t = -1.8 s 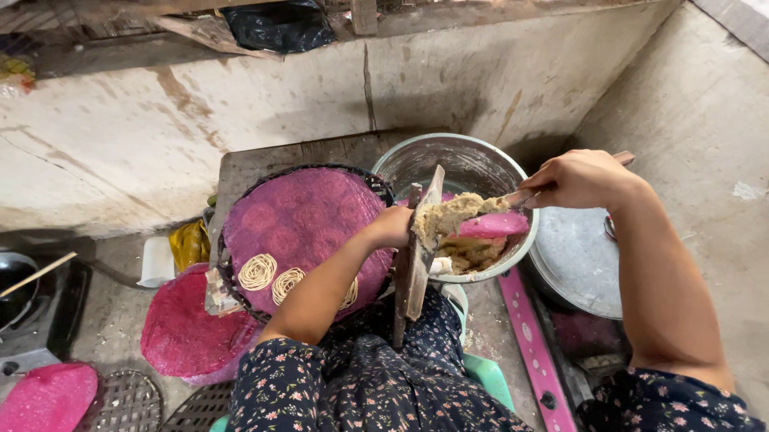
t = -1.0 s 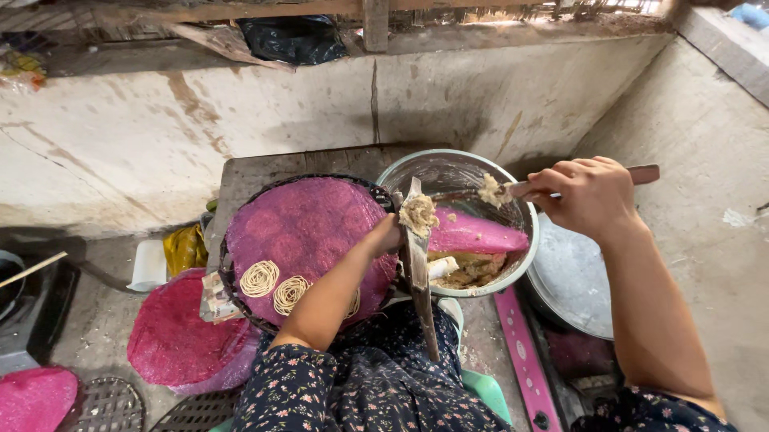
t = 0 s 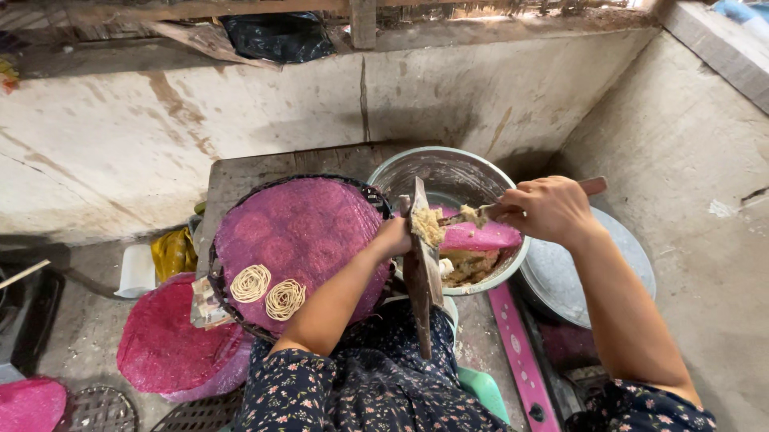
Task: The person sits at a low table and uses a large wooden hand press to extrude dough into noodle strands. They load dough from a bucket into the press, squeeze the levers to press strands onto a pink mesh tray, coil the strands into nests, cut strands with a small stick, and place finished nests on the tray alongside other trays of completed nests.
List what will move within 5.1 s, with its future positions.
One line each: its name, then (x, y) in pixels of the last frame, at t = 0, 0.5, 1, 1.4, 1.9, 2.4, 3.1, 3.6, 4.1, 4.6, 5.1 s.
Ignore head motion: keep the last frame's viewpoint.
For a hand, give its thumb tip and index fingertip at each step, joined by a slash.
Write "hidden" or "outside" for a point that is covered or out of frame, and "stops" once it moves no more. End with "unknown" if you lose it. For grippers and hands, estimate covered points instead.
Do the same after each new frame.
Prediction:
wooden press half with metal barrel: (424, 234) (408, 228) (418, 224) (436, 237) (424, 232) (429, 242) (429, 237) (414, 222) (435, 225) (435, 219) (425, 218)
wooden press half with white plunger: (417, 282) (419, 284) (426, 286) (425, 285) (423, 283) (419, 287) (420, 283) (416, 276) (433, 269) (432, 273) (436, 280)
wooden dough spatula: (511, 206) (512, 213) (503, 229) (508, 212) (519, 212) (494, 217) (503, 212) (524, 206) (485, 229) (487, 229) (493, 239)
left hand: (421, 235)/(419, 227) (402, 202)/(427, 211) (416, 221)/(420, 217) (427, 242)/(424, 235) (422, 234)/(417, 228) (423, 245)/(418, 240) (421, 239)/(416, 232) (415, 229)/(414, 224) (426, 225)/(420, 217) (430, 223)/(428, 220) (424, 202)/(438, 214)
right hand: (500, 215)/(501, 204) (511, 223)/(521, 213) (504, 239)/(513, 224) (474, 227)/(482, 221) (523, 220)/(526, 207) (458, 230)/(462, 226) (492, 223)/(491, 215) (516, 212)/(516, 202) (484, 240)/(491, 231) (486, 237)/(491, 231) (493, 251)/(495, 245)

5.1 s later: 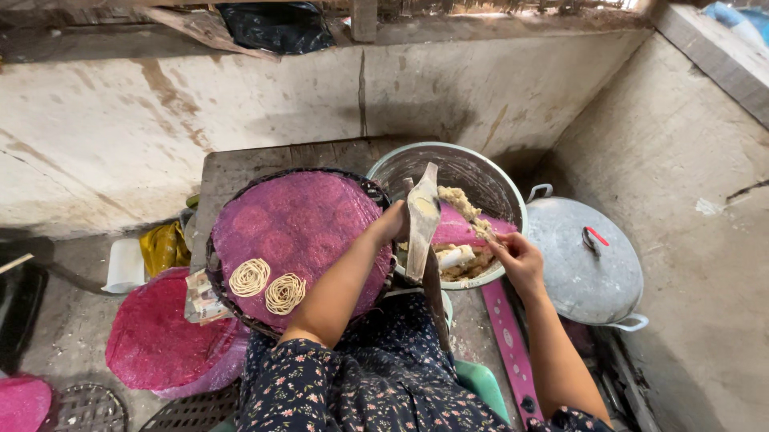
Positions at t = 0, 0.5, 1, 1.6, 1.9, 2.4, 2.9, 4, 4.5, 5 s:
wooden press half with metal barrel: (423, 214) (362, 184) (351, 177) (436, 238) (426, 241) (405, 237) (260, 196) (341, 258) (356, 243) (413, 310)
wooden press half with white plunger: (433, 276) (415, 252) (412, 239) (458, 183) (449, 187) (429, 187) (375, 207) (385, 241) (386, 235) (477, 245)
wooden dough spatula: (490, 235) (503, 249) (466, 262) (462, 260) (450, 263) (477, 246) hidden (470, 266) stops
left hand: (422, 198)/(435, 210) (383, 206)/(393, 194) (366, 198)/(376, 186) (437, 234)/(430, 210) (429, 236)/(422, 215) (410, 225)/(405, 207) (313, 202)/(302, 182) (349, 281)/(350, 257) (368, 267)/(363, 245) (389, 167)/(424, 122)
right hand: (490, 248)/(492, 241) (507, 260)/(507, 257) (472, 268)/(473, 263) (466, 269)/(466, 271) (455, 271)/(455, 273) (479, 258)/(489, 255) (467, 229)/(446, 228) (393, 302)/(396, 225) (409, 292)/(396, 241) (560, 320)/(463, 321)

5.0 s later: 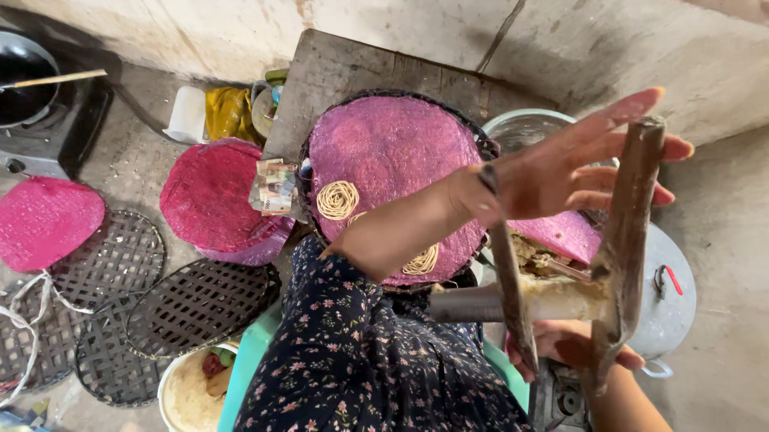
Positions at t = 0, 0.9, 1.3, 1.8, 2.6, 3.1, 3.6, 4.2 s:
wooden press half with metal barrel: (507, 294) (481, 208) (487, 211) (483, 223) (501, 198) (446, 201) (435, 205) (420, 180)
wooden press half with white plunger: (619, 264) (526, 214) (531, 219) (530, 240) (537, 219) (493, 197) (461, 190) (458, 187)
left hand: (591, 146)/(646, 98) (428, 73)/(465, 92) (428, 69)/(459, 96) (438, 93)/(483, 115) (457, 217)/(453, 208) (363, 54)/(438, 45) (354, 74)/(401, 56) (335, 60)/(390, 35)
right hand: (649, 362)/(542, 319) (559, 287)/(528, 271) (558, 294)/(536, 266) (556, 316)/(532, 279) (549, 289)/(534, 262) (529, 258)/(491, 249) (502, 234)/(493, 232) (507, 246)/(496, 231)

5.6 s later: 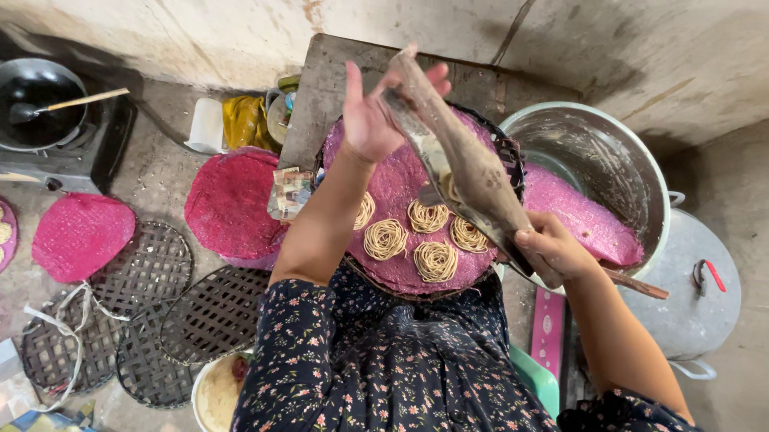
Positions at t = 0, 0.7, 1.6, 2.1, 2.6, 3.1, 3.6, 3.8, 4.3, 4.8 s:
wooden press half with metal barrel: (442, 182) (416, 162) (402, 184) (412, 184) (426, 148) (373, 140) (358, 138) (368, 142) (366, 157) (387, 142)
wooden press half with white plunger: (478, 174) (445, 156) (431, 177) (433, 170) (457, 143) (392, 126) (380, 127) (394, 132) (384, 146) (395, 136)
left hand: (352, 66)/(416, 55) (309, 50)/(361, 26) (297, 67)/(350, 43) (413, 147)/(420, 161) (371, 90)/(399, 87) (253, 31)/outside (231, 25)/outside (243, 35)/(287, 5) (229, 47)/(282, 19) (383, 121)/(386, 129)
right hand: (521, 236)/(502, 230) (490, 197)/(488, 199) (474, 218)/(473, 213) (481, 217)/(472, 205) (491, 195)/(479, 193) (437, 151)/(435, 168) (432, 159)/(438, 164) (443, 164)/(447, 154) (433, 178)/(437, 165) (438, 174)/(444, 162)

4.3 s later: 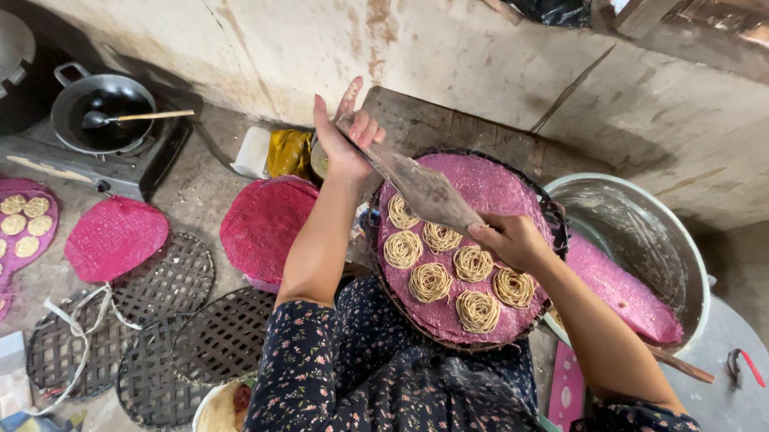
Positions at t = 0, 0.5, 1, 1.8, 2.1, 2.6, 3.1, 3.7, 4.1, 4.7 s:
wooden press half with metal barrel: (415, 202) (434, 191) (451, 181) (587, 316) (599, 329) (553, 263) (533, 281) (512, 227) (482, 247) (499, 269)
wooden press half with white plunger: (433, 194) (440, 186) (472, 166) (597, 313) (650, 357) (677, 354) (684, 348) (597, 281) (532, 308) (542, 316)
wooden dough spatula: (670, 361) (670, 361) (670, 361) (670, 361) hidden hidden hidden (639, 343) (618, 347) (575, 332)
left hand: (313, 94)/(362, 78) (426, 171)/(426, 178) (420, 176)/(412, 171) (564, 310)/(556, 305) (588, 330)/(577, 325) (549, 270)/(545, 263) (533, 294)/(542, 281) (547, 253)/(555, 226) (508, 266)/(517, 251) (515, 298)/(531, 267)
right hand: (474, 229)/(476, 217) (478, 226)/(482, 216) (502, 214)/(497, 213) (587, 318)/(611, 289) (648, 330)/(684, 291) (721, 322)/outside (765, 346)/outside (597, 320)/(600, 322) (618, 347)/(618, 353) (579, 346)/(578, 349)

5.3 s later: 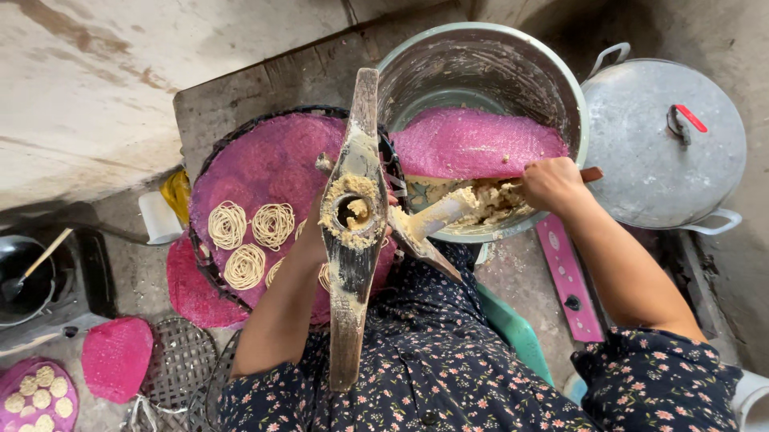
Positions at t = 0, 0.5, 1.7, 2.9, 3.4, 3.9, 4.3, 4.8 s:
wooden press half with metal barrel: (353, 215) (356, 218) (436, 152) (436, 129) (421, 117) (454, 126) (444, 120) (438, 127)
wooden press half with white plunger: (418, 230) (420, 234) (465, 185) (428, 187) (433, 180) (447, 186) (460, 181) (468, 182)
wooden dough spatula: (529, 184) (489, 189) (566, 102) (562, 92) (603, 95) (503, 126) (524, 134) (531, 142)
left hand: (383, 227)/(383, 189) (386, 230)/(386, 194) (426, 153)/(426, 136) (419, 135)/(416, 126) (415, 123)/(407, 114) (435, 130)/(433, 120) (434, 121)/(426, 111) (430, 130)/(424, 125)
right hand: (530, 186)/(538, 191) (505, 200)/(508, 202) (569, 118)/(557, 87) (538, 101)/(545, 88) (584, 108)/(606, 85) (509, 134)/(514, 123) (525, 140)/(538, 129) (534, 150)/(547, 136)

